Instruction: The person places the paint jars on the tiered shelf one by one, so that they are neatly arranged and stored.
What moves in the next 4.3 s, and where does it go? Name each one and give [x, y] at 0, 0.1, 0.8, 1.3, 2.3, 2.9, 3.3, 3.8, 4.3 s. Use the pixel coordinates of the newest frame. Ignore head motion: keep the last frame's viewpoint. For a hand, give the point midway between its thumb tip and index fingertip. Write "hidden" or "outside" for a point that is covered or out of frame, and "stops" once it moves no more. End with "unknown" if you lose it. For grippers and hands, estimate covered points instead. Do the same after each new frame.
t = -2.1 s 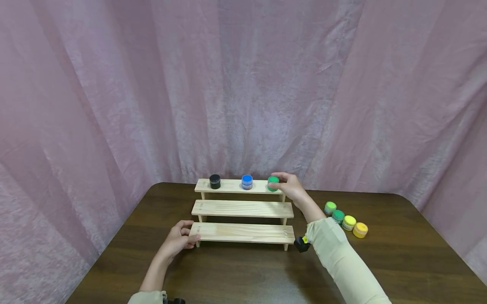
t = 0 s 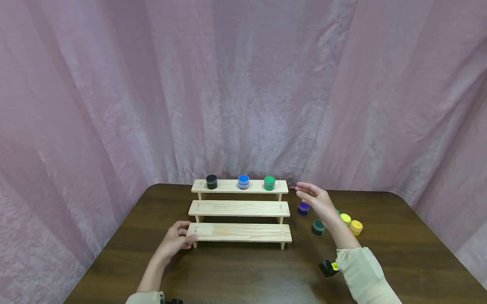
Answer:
dark green paint jar: [318, 227] [318, 227] [318, 227] [318, 227] [318, 227] [318, 227] [318, 226] [318, 220] [314, 211]
right hand: [294, 187] [297, 188] [314, 200] [319, 208] [317, 218] [314, 222] [314, 221] [315, 215] [309, 207]

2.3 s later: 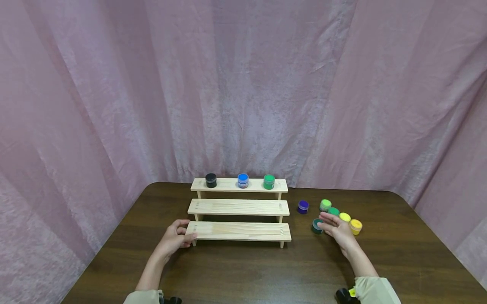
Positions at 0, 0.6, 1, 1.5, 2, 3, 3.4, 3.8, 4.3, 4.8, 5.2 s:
dark green paint jar: [317, 225] [317, 226] [318, 225] [318, 219] [314, 210] [294, 198] [280, 196] [263, 194] [241, 197] [226, 198] [220, 197]
right hand: [316, 217] [314, 221] [314, 220] [314, 214] [309, 206] [289, 193] [275, 191] [259, 189] [238, 192] [222, 194] [215, 194]

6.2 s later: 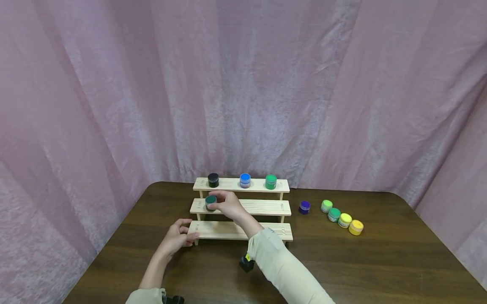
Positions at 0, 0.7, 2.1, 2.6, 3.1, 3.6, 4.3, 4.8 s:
right hand: [206, 199] [207, 198] [239, 192] [262, 193] [284, 195] [308, 198] [340, 204] [351, 210]

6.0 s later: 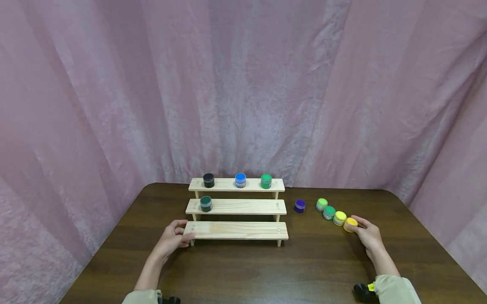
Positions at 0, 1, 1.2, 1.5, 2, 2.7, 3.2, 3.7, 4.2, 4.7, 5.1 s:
orange-yellow paint jar: [351, 225] [349, 215] [344, 211] [332, 207] [306, 202] [281, 197] [255, 198] [245, 200] [240, 203] stops
right hand: [345, 219] [343, 208] [338, 205] [326, 200] [301, 197] [275, 192] [250, 193] [239, 195] [235, 198] stops

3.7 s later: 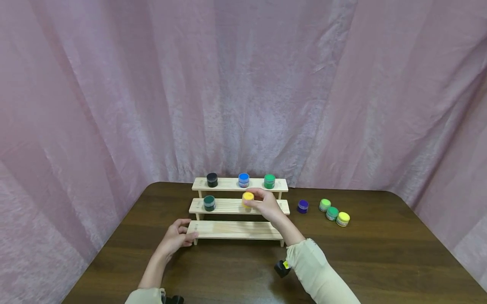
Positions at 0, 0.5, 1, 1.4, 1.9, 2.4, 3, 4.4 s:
right hand: [242, 195] [239, 198] [237, 199] [237, 199] [240, 196] [251, 194] [270, 194] [324, 197]

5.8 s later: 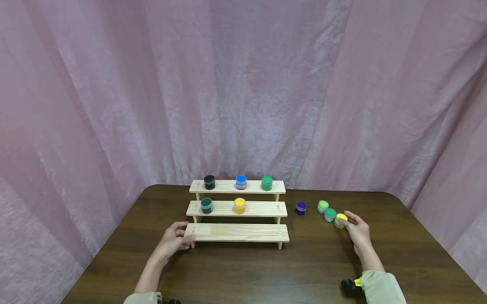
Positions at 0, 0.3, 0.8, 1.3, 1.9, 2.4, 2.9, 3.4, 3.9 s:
lemon yellow paint jar: [340, 220] [340, 221] [341, 221] [343, 220] [340, 210] [322, 204] [300, 201] [284, 201] [273, 204]
right hand: [338, 214] [337, 215] [337, 216] [339, 215] [336, 205] [319, 198] [296, 195] [281, 195] [269, 199]

